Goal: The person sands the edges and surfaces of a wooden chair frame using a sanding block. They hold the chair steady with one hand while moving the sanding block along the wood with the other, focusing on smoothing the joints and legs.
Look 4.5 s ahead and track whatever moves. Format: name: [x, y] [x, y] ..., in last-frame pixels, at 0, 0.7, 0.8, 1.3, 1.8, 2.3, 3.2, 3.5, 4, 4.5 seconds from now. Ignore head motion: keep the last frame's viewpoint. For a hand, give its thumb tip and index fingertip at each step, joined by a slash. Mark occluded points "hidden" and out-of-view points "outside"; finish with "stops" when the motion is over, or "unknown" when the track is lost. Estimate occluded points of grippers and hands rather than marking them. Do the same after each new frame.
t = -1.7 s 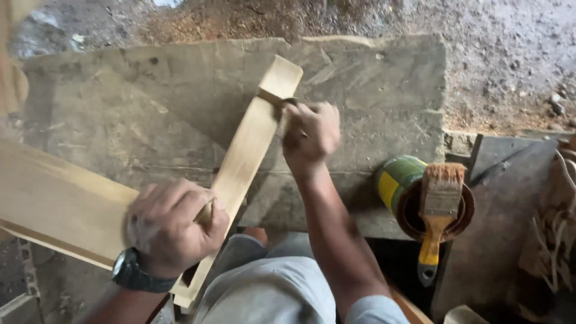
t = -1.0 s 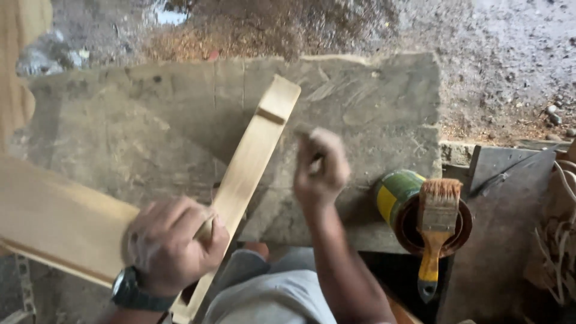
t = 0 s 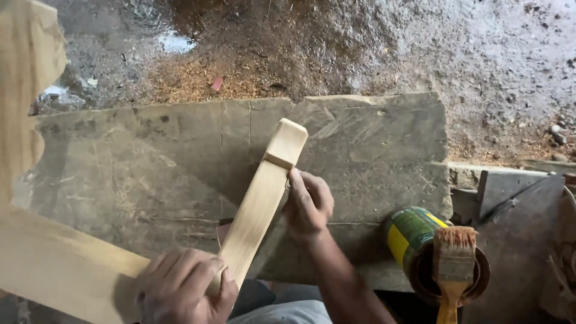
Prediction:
small folded sandpaper block: [290, 180] [288, 178] [286, 180] [279, 197] [288, 177] [281, 196] [290, 183] [284, 191] [288, 187] [290, 175]
right hand: [292, 180]/[297, 171] [299, 180]/[292, 172] [298, 185]/[291, 177] [292, 200]/[284, 190] [298, 176]/[293, 172] [298, 199]/[291, 191] [294, 180]/[294, 176] [298, 191]/[288, 186] [302, 184]/[294, 182] [301, 175]/[297, 168]

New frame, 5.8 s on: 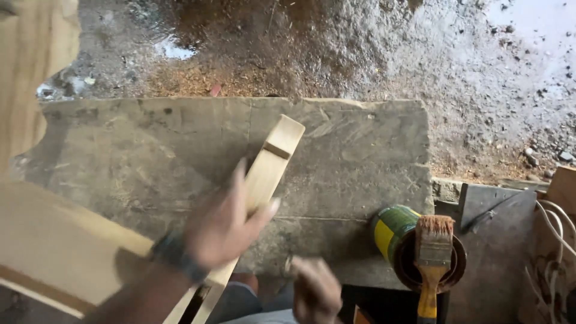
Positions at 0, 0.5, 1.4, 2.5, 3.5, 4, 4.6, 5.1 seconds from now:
small folded sandpaper block: [292, 265] [344, 274] [231, 259] [220, 232] [215, 231] [263, 144] [234, 234] [271, 186]
left hand: [280, 198]/[241, 160] [287, 245]/[265, 181] outside/[163, 319] outside outside outside outside outside
right hand: [299, 276]/[291, 262] [347, 283]/[343, 274] [237, 256]/[250, 278] [204, 221]/[222, 224] [213, 223]/[219, 241] [251, 147]/[276, 137] [226, 225]/[248, 242] [284, 185]/[278, 202]

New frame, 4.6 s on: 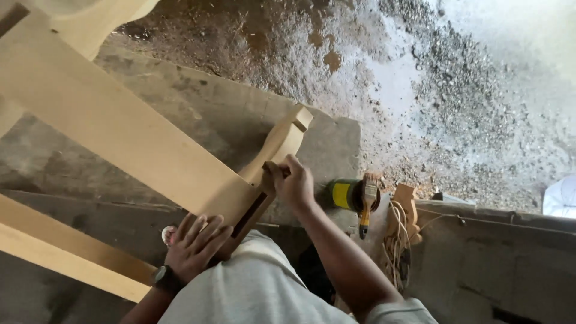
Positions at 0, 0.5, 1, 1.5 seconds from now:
small folded sandpaper block: [274, 170] [296, 145] [305, 128] [297, 202]
left hand: [224, 252]/[229, 228] [235, 257]/[230, 228] [230, 235]/[231, 196] [279, 245]/[277, 205]
right hand: [269, 164]/[284, 176] [304, 146]/[300, 155] [305, 123]/[310, 134] [301, 206]/[299, 203]

